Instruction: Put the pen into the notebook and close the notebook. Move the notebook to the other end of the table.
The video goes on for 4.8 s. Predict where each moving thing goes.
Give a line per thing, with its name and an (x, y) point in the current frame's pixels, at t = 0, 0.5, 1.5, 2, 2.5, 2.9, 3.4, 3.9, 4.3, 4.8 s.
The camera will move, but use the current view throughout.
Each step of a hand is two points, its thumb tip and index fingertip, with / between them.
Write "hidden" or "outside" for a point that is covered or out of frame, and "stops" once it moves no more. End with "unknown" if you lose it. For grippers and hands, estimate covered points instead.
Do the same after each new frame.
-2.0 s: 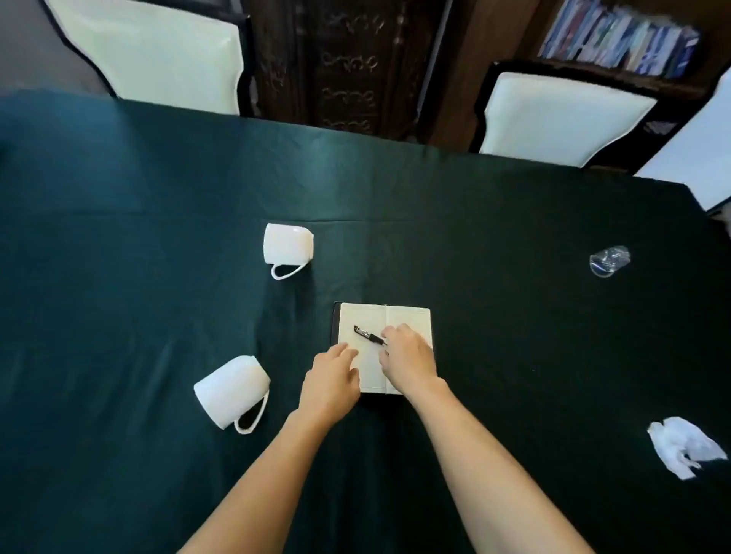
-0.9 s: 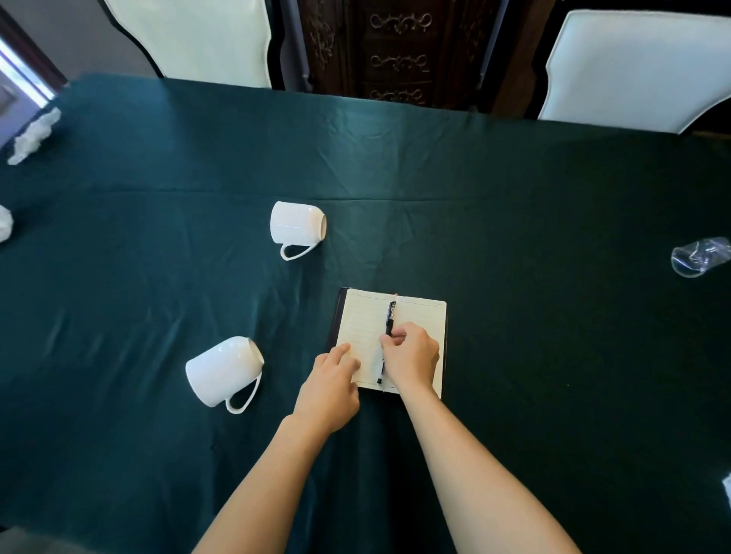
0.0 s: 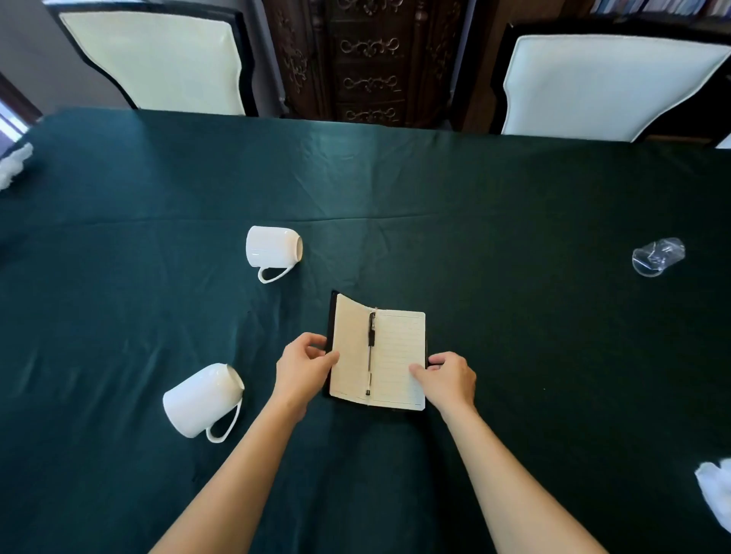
dark brown notebook: (377, 355) (404, 344) (331, 415) outside hidden hidden hidden hidden hidden hidden
left hand: (334, 352)/(327, 342) (422, 366)/(404, 357) (310, 424)/(319, 406) outside unknown
right hand: (414, 364)/(430, 360) (424, 351)/(416, 369) (354, 429)/(354, 415) outside unknown

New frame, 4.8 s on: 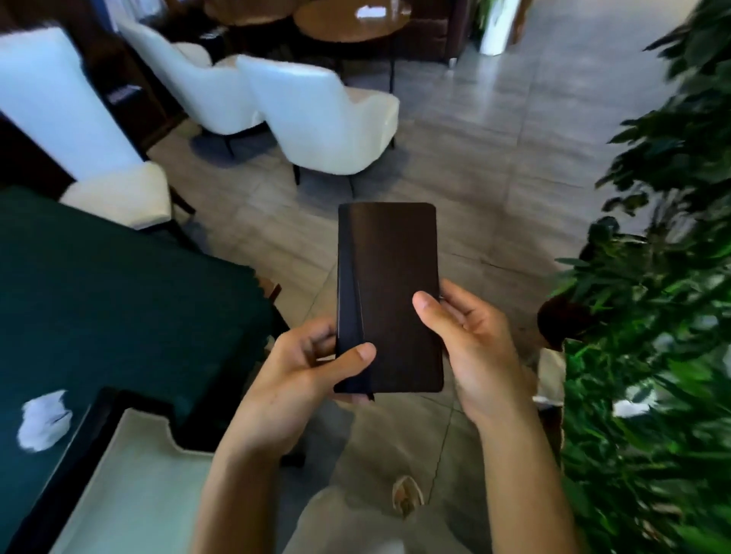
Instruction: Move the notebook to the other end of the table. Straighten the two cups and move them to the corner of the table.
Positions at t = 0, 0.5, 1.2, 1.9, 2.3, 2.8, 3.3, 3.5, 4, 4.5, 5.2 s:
dark brown notebook: (388, 297) (220, 233) (164, 272) (183, 285) (181, 279) (196, 290) hidden hidden hidden hidden hidden
left hand: (365, 349)/(374, 325) (224, 272)/(230, 264) (177, 290)/(168, 303) (206, 303)/(180, 313) (206, 304)/(182, 313) (109, 314)/(93, 329) outside unknown
right hand: (420, 297)/(415, 273) (278, 260)/(274, 245) (201, 271)/(199, 268) (215, 288)/(218, 285) (212, 285)/(194, 266) (137, 284)/(107, 258) outside outside unknown

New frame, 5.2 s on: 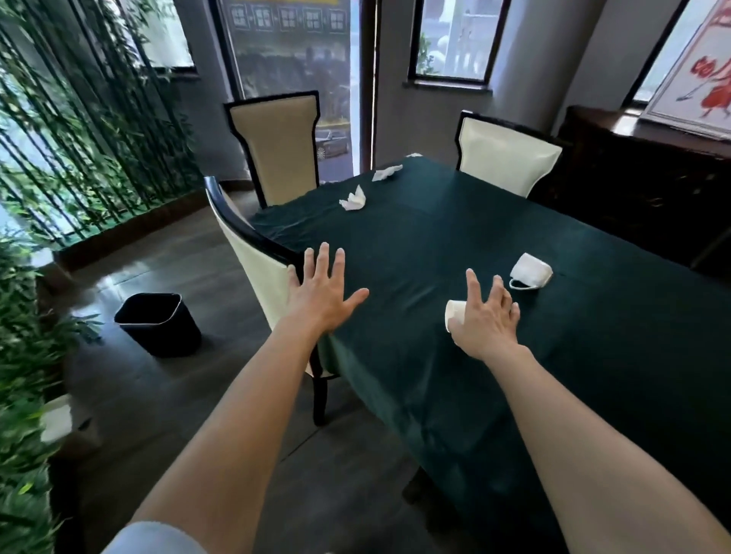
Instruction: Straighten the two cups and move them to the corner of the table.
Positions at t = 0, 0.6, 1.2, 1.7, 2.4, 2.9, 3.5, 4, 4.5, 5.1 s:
white mug: (456, 315) (456, 315) (456, 315) (458, 316) (438, 307) (410, 312) stops
white mug: (531, 272) (531, 272) (531, 272) (531, 272) (531, 272) (531, 272) (531, 272) (531, 272) (529, 263) (518, 249)
left hand: (364, 286)/(336, 247) (375, 269)/(357, 241) (440, 297)/(417, 294) (458, 297)/(452, 311) (431, 284)/(437, 290) (400, 296)/(404, 299) (420, 274)/(415, 288) (489, 246)/(487, 258) (512, 247)/(507, 260) (507, 240)/(507, 254)
right hand: (453, 317)/(475, 271) (446, 307)/(466, 273) (447, 332)/(456, 295) (461, 335)/(456, 296) (426, 319)/(450, 295) (402, 322)/(423, 300) (427, 336)/(444, 306) (502, 275)/(534, 258) (512, 273)/(534, 252) (503, 261)/(534, 251)

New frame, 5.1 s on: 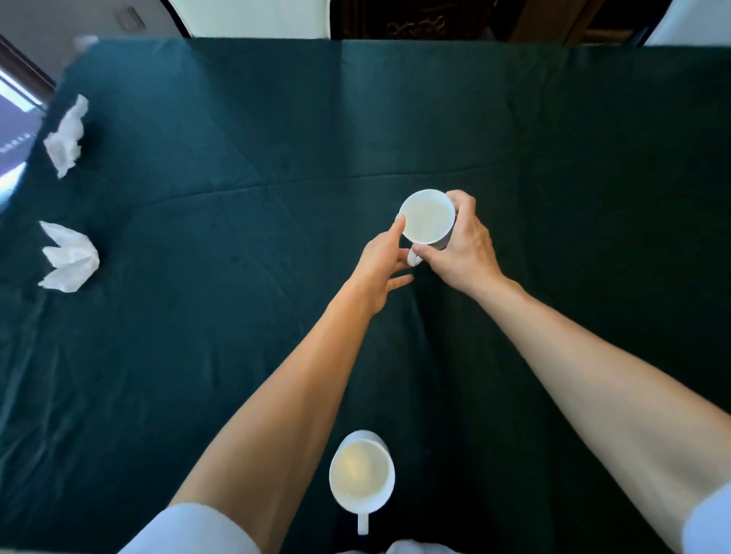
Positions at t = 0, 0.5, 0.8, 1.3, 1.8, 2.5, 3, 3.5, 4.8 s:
white mug: (362, 472) (362, 472) (362, 472) (362, 472) (362, 472) (362, 472) hidden hidden outside
white mug: (428, 218) (453, 338) (478, 407) (473, 489) (474, 502) (450, 524) hidden hidden outside
left hand: (405, 216)/(414, 233) (428, 328)/(444, 356) (457, 410)/(473, 419) (463, 507)/(467, 498) (466, 523)/(476, 524) outside unknown
right hand: (417, 250)/(447, 201) (426, 362)/(473, 302) (450, 431)/(492, 369) (452, 516)/(482, 444) (452, 527)/(482, 446) (422, 523)/(465, 452) unknown

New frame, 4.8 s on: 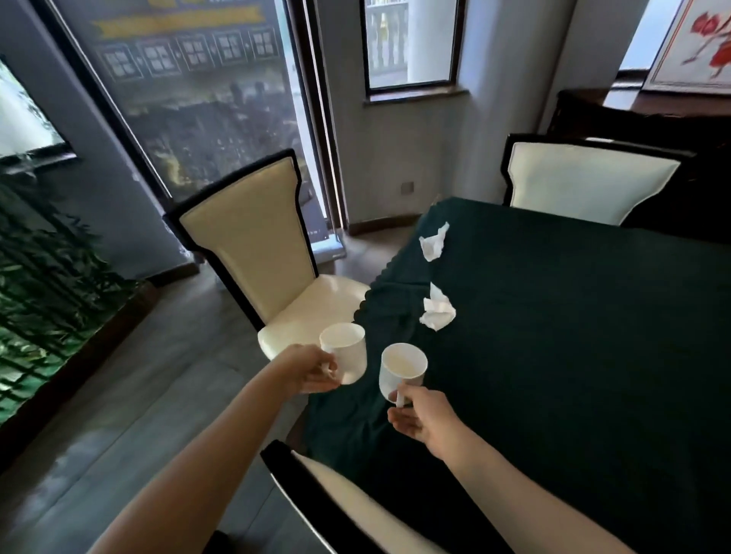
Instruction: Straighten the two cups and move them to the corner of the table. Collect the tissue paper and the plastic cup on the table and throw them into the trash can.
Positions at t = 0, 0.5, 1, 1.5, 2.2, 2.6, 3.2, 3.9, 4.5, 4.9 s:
white mug: (344, 352) (346, 376) (341, 382) stops
white mug: (402, 371) (386, 386) (380, 394) stops
crumpled white tissue: (437, 310) (437, 310) (437, 310) (437, 310) (432, 299) (440, 308) (411, 283) (425, 295) hidden hidden
crumpled white tissue: (434, 243) (434, 243) (434, 243) (434, 243) (434, 243) (434, 243) (438, 259) hidden hidden hidden
left hand: (330, 363)/(331, 372) (336, 397)/(332, 399) (332, 400)/(328, 416) (365, 312)/(365, 318) (431, 293)/(432, 294) (425, 307)/(430, 304) (405, 275)/(409, 278) (420, 281)/(438, 292) unknown
right hand: (401, 398)/(391, 402) (378, 411)/(367, 416) (365, 420)/(360, 428) (440, 333)/(433, 336) (445, 295)/(442, 290) (446, 258)/(443, 258) (442, 251)/(444, 245) (430, 276)/(420, 274) unknown

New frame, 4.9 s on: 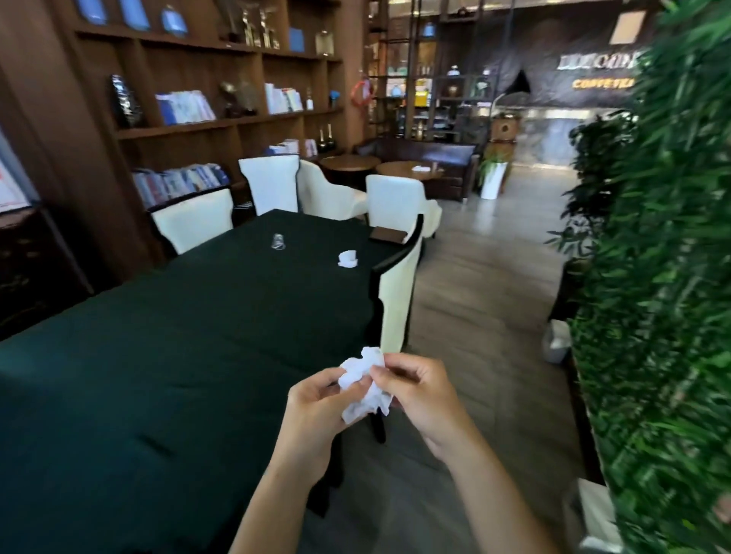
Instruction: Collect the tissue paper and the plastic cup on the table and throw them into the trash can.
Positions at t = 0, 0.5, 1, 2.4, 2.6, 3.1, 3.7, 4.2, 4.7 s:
crumpled white tissue: (365, 384) (421, 316) (440, 272) (422, 190) (396, 187) (358, 216) (369, 220) (371, 213) (332, 216)
crumpled white tissue: (347, 259) (347, 259) (347, 259) (347, 259) (347, 259) (347, 259) (370, 247) (364, 224) hidden
left hand: (368, 379)/(375, 382) (420, 315)/(415, 326) (440, 272)/(434, 278) (423, 188)/(424, 191) (396, 187)/(400, 188) (361, 209)/(362, 218) (370, 216)/(368, 217) (374, 206)/(370, 205) (337, 207)/(334, 208)
right hand: (375, 372)/(362, 373) (462, 304)/(457, 297) (507, 277)/(507, 271) (451, 178)/(450, 175) (418, 171)/(416, 171) (354, 225)/(351, 227) (378, 231)/(379, 233) (363, 207)/(356, 204) (321, 213)/(319, 215)

